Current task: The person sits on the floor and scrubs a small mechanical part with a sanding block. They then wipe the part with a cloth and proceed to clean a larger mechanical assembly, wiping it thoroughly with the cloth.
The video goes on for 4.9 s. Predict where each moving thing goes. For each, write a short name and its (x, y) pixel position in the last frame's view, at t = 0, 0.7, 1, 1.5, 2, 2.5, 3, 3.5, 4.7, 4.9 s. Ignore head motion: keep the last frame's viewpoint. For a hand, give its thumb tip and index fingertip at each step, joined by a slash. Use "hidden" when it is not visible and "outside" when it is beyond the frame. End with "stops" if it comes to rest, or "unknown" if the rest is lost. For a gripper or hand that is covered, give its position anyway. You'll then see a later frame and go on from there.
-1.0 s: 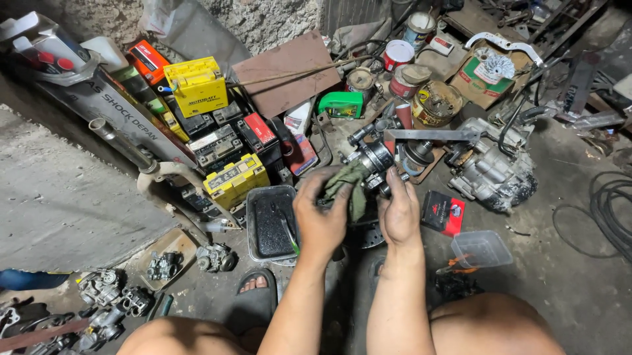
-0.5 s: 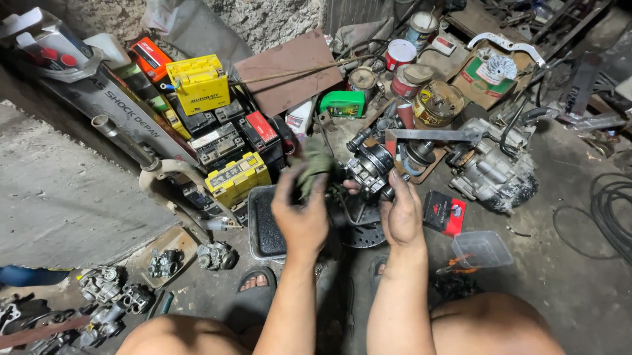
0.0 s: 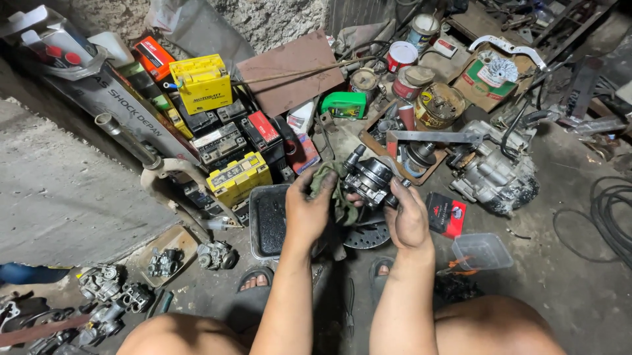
olive green cloth: (329, 184) (337, 183) (339, 184) (336, 170) (332, 174) (313, 177) (319, 176) (326, 177) (323, 177) (315, 172)
black and silver brake caliper assembly: (371, 179) (378, 181) (377, 180) (382, 172) (371, 182) (364, 189) (362, 189) (367, 188) (375, 185) (380, 184)
left hand: (335, 177)/(331, 171) (346, 188)/(338, 155) (349, 194)/(341, 156) (340, 184)/(333, 163) (347, 177)/(331, 163) (333, 168)/(321, 161) (338, 171)/(331, 161) (350, 176)/(334, 161) (346, 180)/(323, 150) (329, 168)/(315, 153)
right hand: (389, 177)/(370, 176) (404, 177)/(375, 177) (401, 176)/(376, 177) (413, 169)/(383, 171) (389, 177)/(377, 176) (383, 183)/(373, 180) (379, 186)/(368, 182) (389, 184)/(378, 180) (396, 174)/(382, 180) (406, 174)/(392, 173)

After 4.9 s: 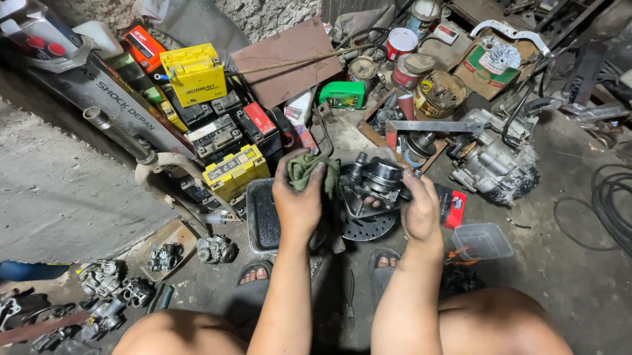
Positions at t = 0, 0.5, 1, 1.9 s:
olive green cloth: (312, 172) (359, 181) (350, 169) (353, 177)
black and silver brake caliper assembly: (378, 182) (386, 194) (381, 186) (383, 174)
left hand: (326, 166)/(312, 151) (353, 192)/(356, 157) (337, 175)/(346, 174) (347, 172)/(354, 170)
right hand: (404, 172)/(390, 172) (415, 185)/(387, 168) (410, 179)/(389, 160) (410, 177)/(395, 157)

